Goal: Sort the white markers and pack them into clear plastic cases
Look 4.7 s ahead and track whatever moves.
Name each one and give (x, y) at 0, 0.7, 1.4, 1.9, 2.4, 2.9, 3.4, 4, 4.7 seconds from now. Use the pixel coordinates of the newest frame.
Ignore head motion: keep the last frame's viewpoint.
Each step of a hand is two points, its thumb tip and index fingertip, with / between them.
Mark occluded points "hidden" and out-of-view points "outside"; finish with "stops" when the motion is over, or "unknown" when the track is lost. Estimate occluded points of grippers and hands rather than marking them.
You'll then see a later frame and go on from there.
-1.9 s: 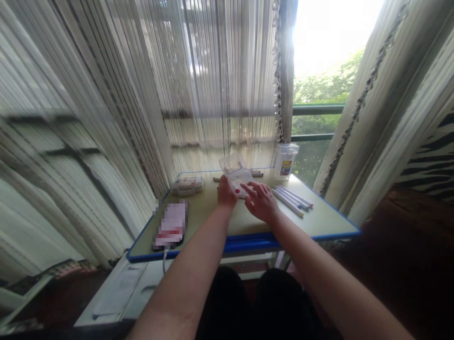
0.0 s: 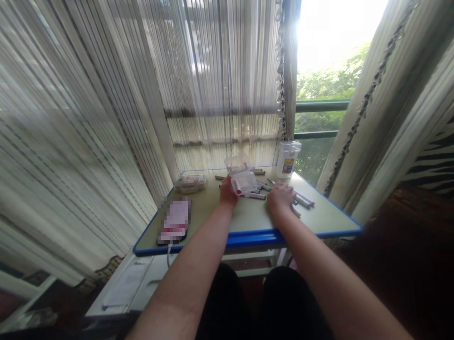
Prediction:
white marker with blue end: (284, 191) (262, 184) (268, 195) (251, 203) (249, 203) (252, 200) (247, 194) (244, 188) (241, 186)
left hand: (239, 186)/(239, 177) (236, 187)/(233, 174) (236, 187)/(233, 175) (232, 186)/(229, 176) (235, 185)/(233, 177) (239, 184)/(239, 180) stops
right hand: (278, 188)/(277, 184) (261, 190)/(265, 171) (259, 193)/(258, 186) (246, 198)/(245, 195) (243, 204)/(241, 194) (246, 199)/(246, 195) (243, 198)/(244, 189) (245, 195)/(244, 188) (246, 194)/(243, 188)

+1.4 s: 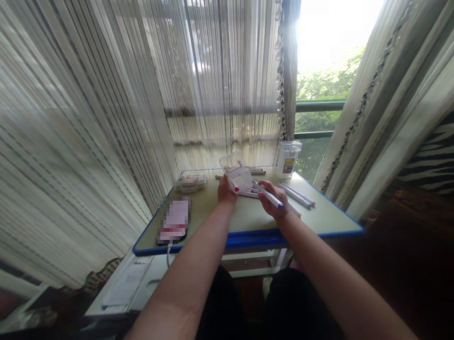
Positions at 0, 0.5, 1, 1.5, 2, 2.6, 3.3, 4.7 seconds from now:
white marker with blue end: (268, 195) (252, 202) (249, 203) (252, 200) (248, 194) (244, 188) stops
left hand: (236, 186)/(233, 174) (233, 185)/(229, 175) (235, 185)/(233, 176) (240, 183)/(239, 180) (241, 184)/(240, 179) (241, 185)/(240, 180) (241, 185)/(238, 180) (242, 184)/(243, 177)
right hand: (259, 193)/(258, 185) (246, 198)/(245, 195) (243, 204)/(241, 194) (246, 198)/(246, 195) (244, 198)/(244, 189) (245, 194)/(244, 187) (246, 194)/(243, 187) (276, 193)/(279, 190)

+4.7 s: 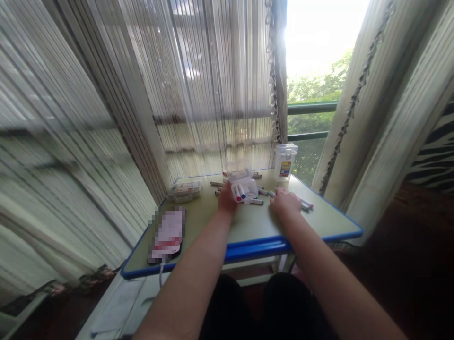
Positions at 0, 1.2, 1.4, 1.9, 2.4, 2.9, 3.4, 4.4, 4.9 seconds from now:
white marker with yellow end: hidden (262, 190) (261, 191) (263, 186) (252, 190) (246, 193) stops
left hand: (238, 190)/(239, 183) (234, 192)/(231, 182) (234, 192)/(230, 182) (234, 192)/(230, 183) (234, 191)/(232, 184) (235, 191)/(233, 185) stops
right hand: (274, 197)/(277, 194) (264, 196)/(269, 181) (263, 197)/(267, 181) (265, 193)/(272, 179) (254, 195)/(253, 189) (248, 199)/(246, 192) (249, 199)/(246, 194) (251, 199)/(248, 194) (273, 193)/(271, 191)

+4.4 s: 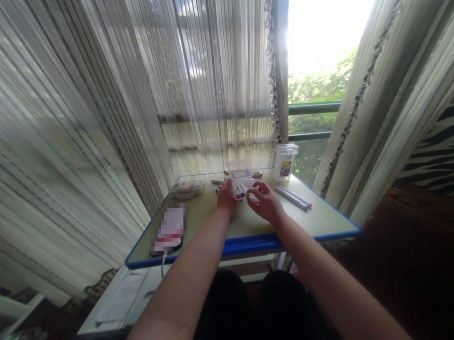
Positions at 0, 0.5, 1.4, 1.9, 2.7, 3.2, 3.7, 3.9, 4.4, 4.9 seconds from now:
white marker with dark green end: (292, 199) (292, 199) hidden hidden (275, 192) (270, 181) (267, 186) (263, 188) (254, 199) (248, 205)
right hand: (250, 197)/(247, 192) (272, 192)/(270, 190) (278, 194)/(275, 194) (278, 194)/(275, 193) (275, 193)/(272, 189) (272, 187)/(269, 174) (262, 188)/(265, 178) (261, 188)/(264, 182) (255, 196)/(256, 193) (247, 206)/(245, 206)

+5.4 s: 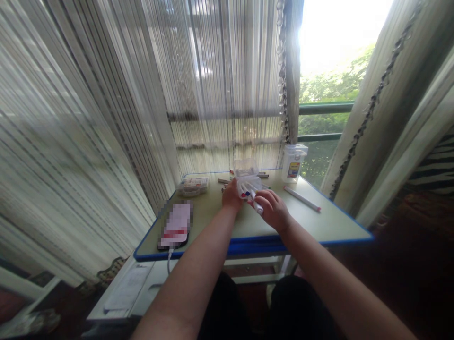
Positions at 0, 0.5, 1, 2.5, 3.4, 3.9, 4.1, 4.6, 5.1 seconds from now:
white marker with dark green end: (255, 204) (256, 204) (257, 200) (265, 190) (286, 180) (293, 193) (284, 194) (277, 199) (270, 194)
right hand: (252, 202)/(251, 201) (251, 201)/(251, 198) (251, 200)/(254, 198) (261, 194)/(265, 187) (288, 183)/(288, 172) (277, 186)/(276, 186) (273, 188)/(274, 188) (269, 194)/(271, 197) (261, 195)/(267, 196)

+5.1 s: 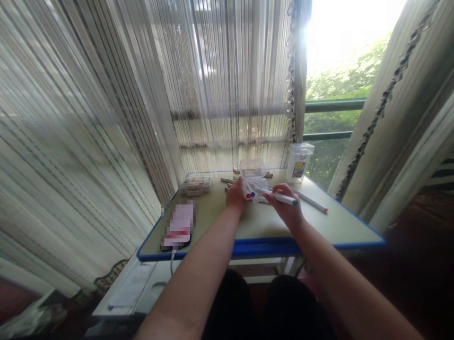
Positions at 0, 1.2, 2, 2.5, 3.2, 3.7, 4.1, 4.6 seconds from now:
white marker with dark green end: (275, 195) (257, 193) stops
right hand: (266, 195)/(273, 196) (261, 202)/(258, 195) stops

